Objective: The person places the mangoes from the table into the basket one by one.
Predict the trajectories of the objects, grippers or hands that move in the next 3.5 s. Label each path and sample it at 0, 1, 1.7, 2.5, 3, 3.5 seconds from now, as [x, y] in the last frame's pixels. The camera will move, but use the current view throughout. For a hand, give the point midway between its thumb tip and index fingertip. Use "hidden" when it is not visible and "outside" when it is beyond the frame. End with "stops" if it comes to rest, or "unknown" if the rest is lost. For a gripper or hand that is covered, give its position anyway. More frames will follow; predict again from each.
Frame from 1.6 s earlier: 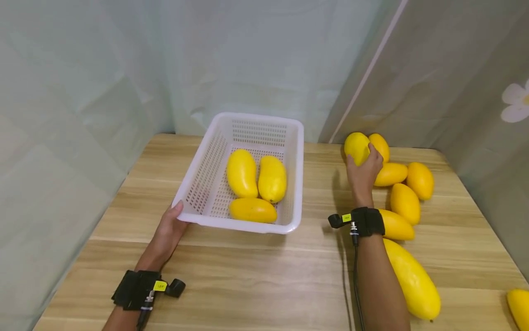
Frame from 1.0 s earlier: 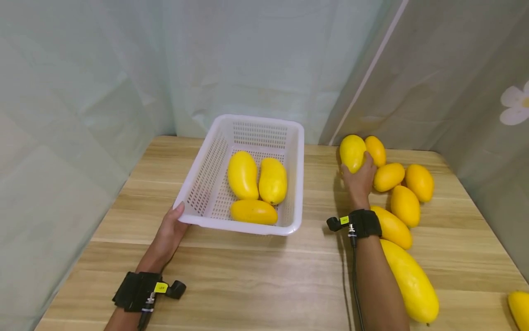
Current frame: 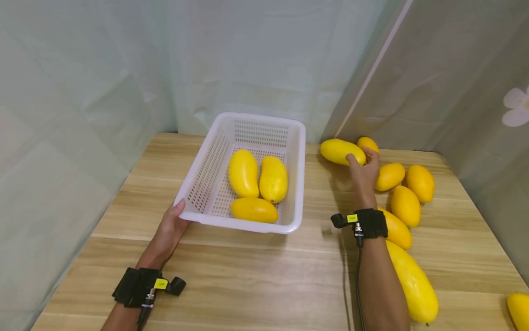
long yellow mango: [342, 153] [344, 132] [343, 129] [335, 131] [328, 134] [313, 138]
right hand: [348, 150] [355, 132] [358, 129] [352, 128] [342, 128] [326, 127]

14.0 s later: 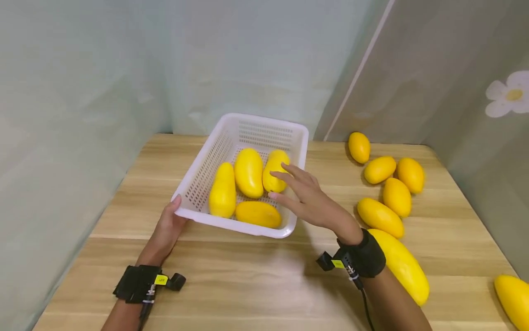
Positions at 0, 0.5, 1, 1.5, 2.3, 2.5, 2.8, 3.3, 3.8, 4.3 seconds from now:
large yellow mango: [402, 267] [402, 267] [402, 267] [402, 267] [402, 267] [394, 274] [390, 271] [385, 273] [379, 266] [360, 254]
right hand: [265, 187] [273, 184] [300, 194] [339, 212] [379, 241] [380, 245] [381, 248] [376, 256] [375, 252] [368, 242]

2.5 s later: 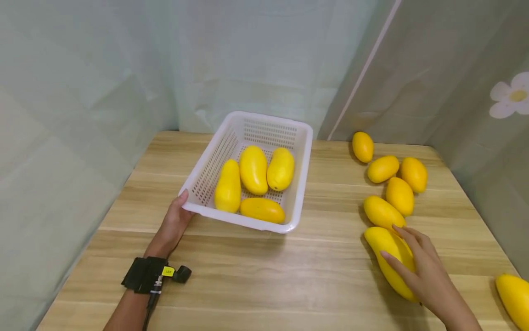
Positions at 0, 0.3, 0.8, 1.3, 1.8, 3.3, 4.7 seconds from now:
large yellow mango: [392, 262] [388, 260] [383, 261] [378, 254] [360, 241] [297, 197] [265, 167]
right hand: [381, 242] [382, 245] [377, 252] [376, 249] [369, 239] [328, 197] [276, 169]

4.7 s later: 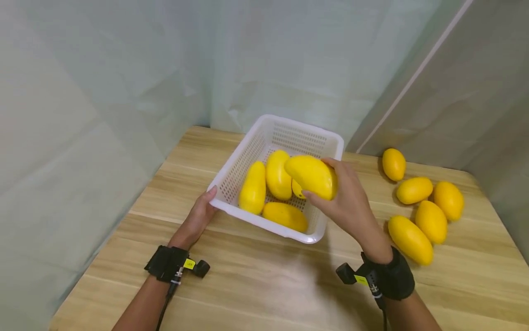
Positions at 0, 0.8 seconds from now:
large yellow mango: [312, 177] [298, 154]
right hand: [305, 177] [293, 153]

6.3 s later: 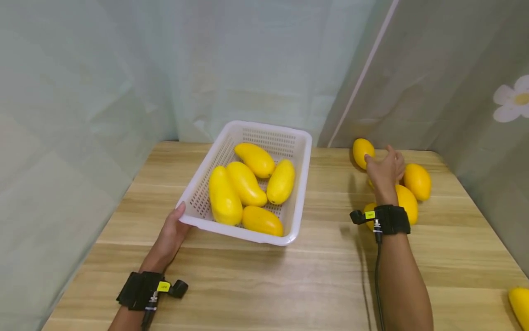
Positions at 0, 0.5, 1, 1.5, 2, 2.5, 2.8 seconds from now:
right hand: [370, 148] [373, 157] [372, 165] [366, 168] [364, 165] [367, 163] [365, 159]

